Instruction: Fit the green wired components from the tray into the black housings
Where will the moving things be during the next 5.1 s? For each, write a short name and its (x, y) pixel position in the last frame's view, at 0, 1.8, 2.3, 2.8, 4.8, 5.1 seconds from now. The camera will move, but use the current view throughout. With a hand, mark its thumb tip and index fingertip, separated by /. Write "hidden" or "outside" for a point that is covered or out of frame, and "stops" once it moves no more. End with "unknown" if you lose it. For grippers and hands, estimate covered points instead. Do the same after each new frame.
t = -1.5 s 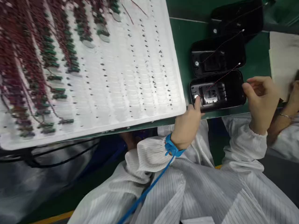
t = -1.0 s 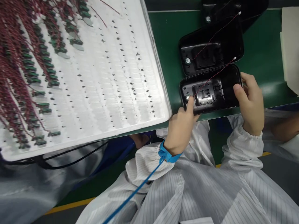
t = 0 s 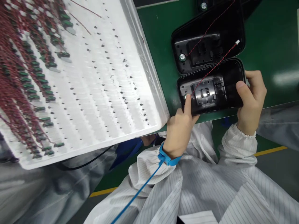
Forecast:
black plastic housing: (212, 86) (286, 37) (285, 2) hidden outside outside
green component with red wire: (188, 96) (254, 45) hidden hidden hidden hidden
green component with red wire: hidden hidden hidden hidden (27, 111) (36, 109)
right hand: (239, 83)/(235, 76) outside outside outside outside unknown

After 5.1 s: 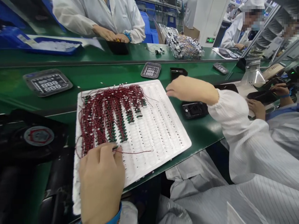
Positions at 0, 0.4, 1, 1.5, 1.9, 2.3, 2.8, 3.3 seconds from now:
black plastic housing: hidden hidden outside outside (230, 128) (219, 123) stops
green component with red wire: (116, 148) (110, 146) (107, 144) (117, 150) (160, 160) (211, 159) (219, 147) (212, 136)
left hand: (119, 148)/(118, 146) (109, 147)/(106, 142) (101, 150)/(118, 146) (107, 150)/(121, 147) (160, 166)/(162, 157) (211, 157)/(212, 162) (218, 150)/(217, 150) (211, 141)/(208, 134)

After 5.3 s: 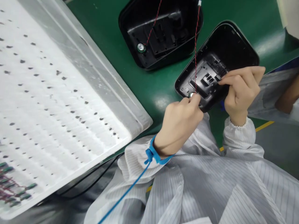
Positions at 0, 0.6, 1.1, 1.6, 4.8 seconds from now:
black plastic housing: (160, 31) (160, 31) (160, 31) (153, 23) hidden
black plastic housing: (217, 65) (249, 51) outside outside outside
green component with red wire: (192, 95) (220, 70) outside outside hidden
left hand: (190, 105)/(195, 109) (195, 104)/(205, 89) (193, 105)/(199, 97) (193, 106)/(199, 102) unknown
right hand: (232, 77)/(216, 85) (265, 62)/(250, 65) outside (182, 54)/(183, 52) (185, 78)/(179, 77)

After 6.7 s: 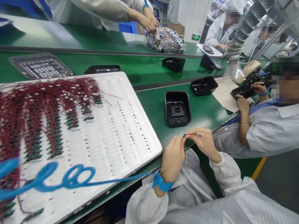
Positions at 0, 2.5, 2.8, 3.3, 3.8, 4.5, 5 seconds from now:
green component with red wire: (184, 136) (178, 121) (179, 121) (179, 120) (178, 120) stops
left hand: (183, 139)/(184, 146) (178, 134)/(178, 123) (179, 130)/(178, 121) (181, 127)/(179, 120) (181, 127)/(179, 122) (177, 129)/(178, 120) (179, 128)/(177, 121)
right hand: (186, 134)/(183, 137) (179, 119)/(180, 116) (180, 118)/(185, 119) (181, 100)/(184, 96) (181, 98)/(181, 98) stops

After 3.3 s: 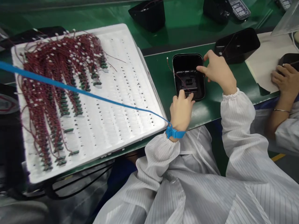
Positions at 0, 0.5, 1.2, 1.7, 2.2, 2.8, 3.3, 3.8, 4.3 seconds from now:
black plastic housing: (189, 77) (188, 78) (189, 78) (187, 78) (184, 78) (184, 79) (188, 80) (196, 65) (188, 47)
green component with red wire: (192, 95) (191, 95) (191, 96) (190, 97) (188, 100) (187, 101) (189, 100) (187, 78) hidden
left hand: (192, 103)/(192, 95) (193, 103)/(191, 97) (188, 104)/(191, 95) (190, 105)/(190, 96) (187, 106)/(188, 99) (186, 107)/(186, 101) (188, 106)/(189, 99) (177, 134)/(187, 120) (88, 131)/(91, 122)
right hand: (197, 69)/(202, 63) (198, 67)/(198, 67) (198, 64)/(197, 67) (196, 64)/(195, 67) (193, 66)/(194, 71) (194, 69)/(194, 71) (199, 69)/(198, 70) (206, 62)/(212, 61) (198, 48)/(205, 41)

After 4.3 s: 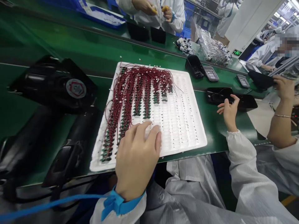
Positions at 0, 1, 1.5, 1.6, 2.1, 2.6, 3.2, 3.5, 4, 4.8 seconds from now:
black plastic housing: (195, 66) (183, 65) (215, 93) (222, 120) (223, 124) (226, 124) stops
green component with red wire: hidden hidden hidden hidden (167, 101) (186, 113) (219, 149) (214, 149) (217, 132) (215, 133)
right hand: (225, 98)/(229, 95) (189, 74)/(185, 74) (225, 106)/(219, 106) (220, 134)/(210, 133) (205, 127)/(202, 124) (219, 139)/(213, 138) (220, 152)/(214, 150) (217, 149)/(215, 150) (219, 131)/(218, 134) (223, 130)/(227, 134)

